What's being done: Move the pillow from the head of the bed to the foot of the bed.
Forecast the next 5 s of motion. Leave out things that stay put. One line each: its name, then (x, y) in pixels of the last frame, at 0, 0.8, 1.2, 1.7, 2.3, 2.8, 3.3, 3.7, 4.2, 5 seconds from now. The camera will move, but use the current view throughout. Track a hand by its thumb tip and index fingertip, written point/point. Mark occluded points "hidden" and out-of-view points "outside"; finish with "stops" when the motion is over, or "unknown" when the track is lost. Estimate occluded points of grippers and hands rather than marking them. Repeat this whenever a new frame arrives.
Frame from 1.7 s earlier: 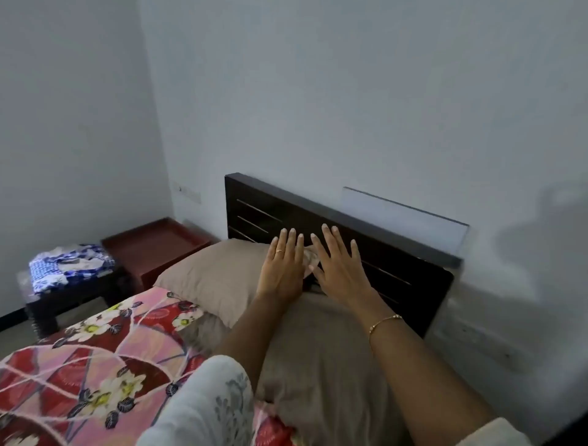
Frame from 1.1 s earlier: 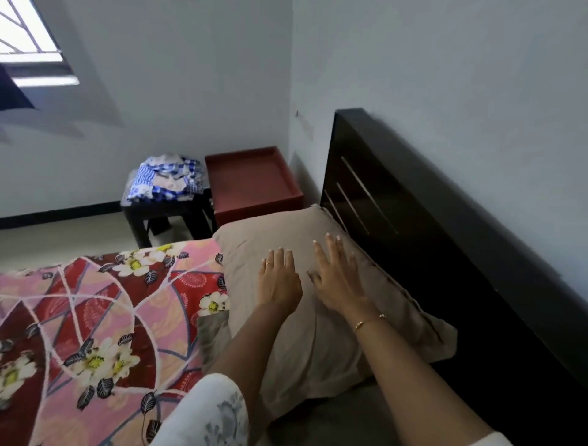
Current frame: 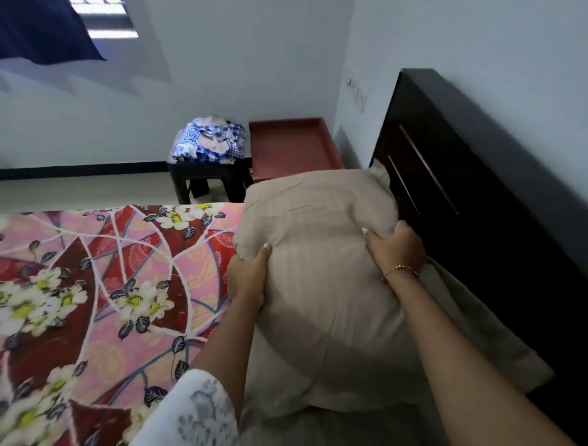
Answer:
beige pillow: (323, 280) hidden hidden outside outside outside outside outside outside outside
right hand: (365, 228)/(389, 238) outside unknown

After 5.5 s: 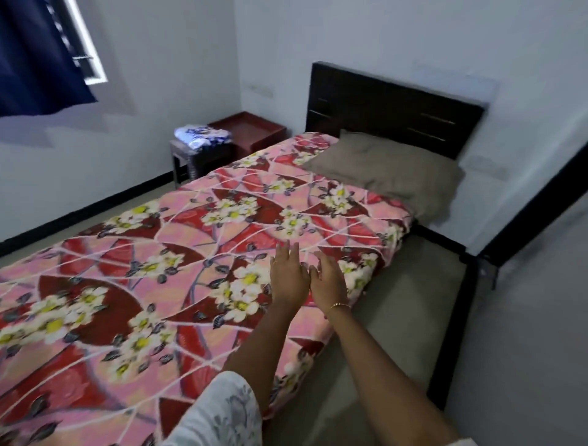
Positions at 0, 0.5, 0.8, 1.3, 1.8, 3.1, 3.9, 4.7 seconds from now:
beige pillow: (390, 170) (390, 170) (390, 170) (390, 170) (385, 167) (399, 141) (296, 215) (0, 344)
left hand: (298, 263)/(291, 239) (387, 186)/(384, 175) (405, 161)/(401, 157) (403, 144)/(397, 143) (374, 158)/(354, 160) (367, 128)/(356, 139) (225, 193)/(194, 208) outside
right hand: (312, 266)/(312, 253) (397, 185)/(396, 180) (412, 161)/(411, 160) (405, 143)/(402, 143) (390, 153)/(394, 147) (402, 112)/(406, 112) (281, 156)/(282, 154) outside/(6, 210)

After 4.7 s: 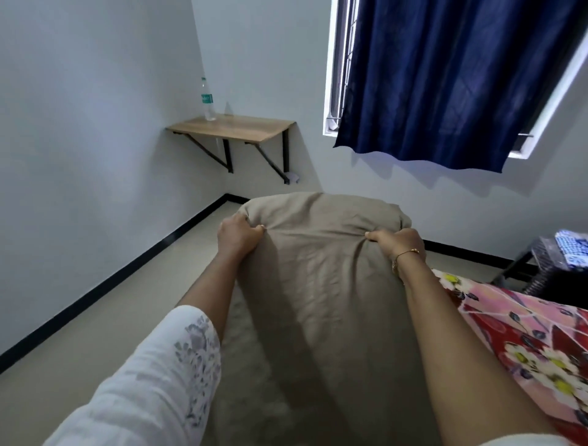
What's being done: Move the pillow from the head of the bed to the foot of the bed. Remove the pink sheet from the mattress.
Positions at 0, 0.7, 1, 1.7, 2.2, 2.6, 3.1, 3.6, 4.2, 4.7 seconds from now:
beige pillow: (317, 308) (261, 256) (267, 241) (278, 242) (294, 271) (285, 270) (296, 256) (296, 256) hidden hidden
left hand: (262, 224)/(248, 229) (233, 187)/(230, 190) (242, 182)/(244, 187) (262, 202)/(263, 207) (266, 245)/(265, 246) (275, 233)/(278, 229) (285, 248)/(295, 247) (248, 401)/(273, 393) outside unknown
right hand: (365, 232)/(388, 239) (304, 199)/(326, 211) (303, 176)/(322, 184) (310, 191)/(321, 195) (309, 240)/(333, 239) (307, 245)/(325, 244) (283, 260)/(303, 250) (233, 430)/(274, 406) outside unknown

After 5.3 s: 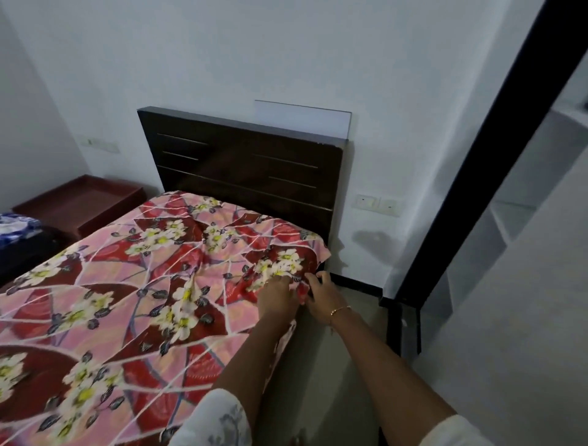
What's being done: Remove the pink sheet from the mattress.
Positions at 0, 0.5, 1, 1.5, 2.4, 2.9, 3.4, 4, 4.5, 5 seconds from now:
pink floral sheet: (147, 308) (147, 308) (147, 308) (269, 235) (275, 231) (276, 229) (250, 225) (88, 417) stops
left hand: (294, 287)/(291, 279) (301, 253)/(301, 246) (313, 265)/(315, 252) (320, 241)/(318, 240) (321, 240)/(318, 241) (316, 234)/(312, 237) (282, 224)/(278, 231) (245, 251)/(242, 252) (195, 295)/(192, 304) outside
right hand: (301, 295)/(305, 274) (311, 246)/(313, 239) (318, 247)/(319, 243) (322, 245)/(318, 247) (319, 246)/(317, 248) (319, 239)/(314, 236) (289, 228)/(287, 229) (249, 238)/(247, 241) (186, 286)/(183, 291) outside

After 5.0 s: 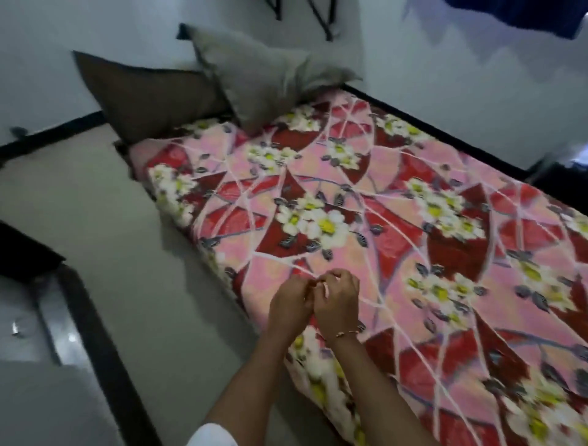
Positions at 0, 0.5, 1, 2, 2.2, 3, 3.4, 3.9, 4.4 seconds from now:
pink floral sheet: (386, 248) (386, 248) (386, 248) (171, 173) (172, 172) (172, 176) (167, 175) (182, 170) (187, 165)
left hand: (312, 287)/(312, 287) (160, 214)/(163, 216) (110, 167)/(115, 167) unknown
right hand: (326, 283)/(322, 284) (169, 201)/(170, 207) (116, 163)/(117, 164) (126, 163)/(128, 162) (125, 162)/(127, 163) (126, 167)/(121, 167) (111, 156)/(114, 158) (126, 133)/(133, 139) (128, 135)/(135, 135)

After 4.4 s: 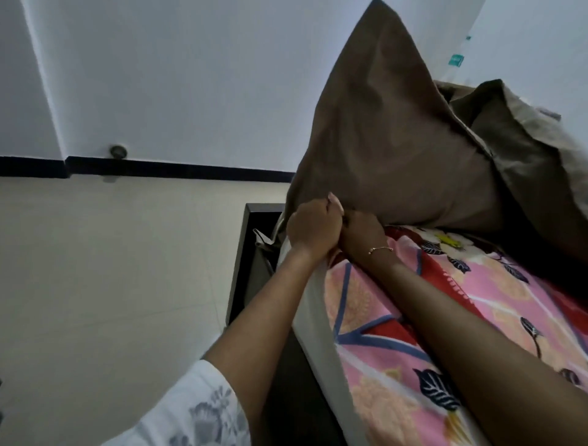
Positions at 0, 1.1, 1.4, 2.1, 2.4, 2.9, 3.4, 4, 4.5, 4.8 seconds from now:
pink floral sheet: (459, 336) outside outside outside stops
left hand: (328, 188)/(336, 210) (554, 293)/(548, 301) outside outside outside outside/(419, 12) (418, 23)/(420, 34) (474, 55)/(480, 61) (561, 88)/(570, 95) outside
right hand: (332, 210)/(333, 216) (568, 288)/(557, 284) outside outside outside outside/(427, 22) (425, 21)/(421, 41) (478, 41)/(476, 67) (566, 84)/(558, 99) outside

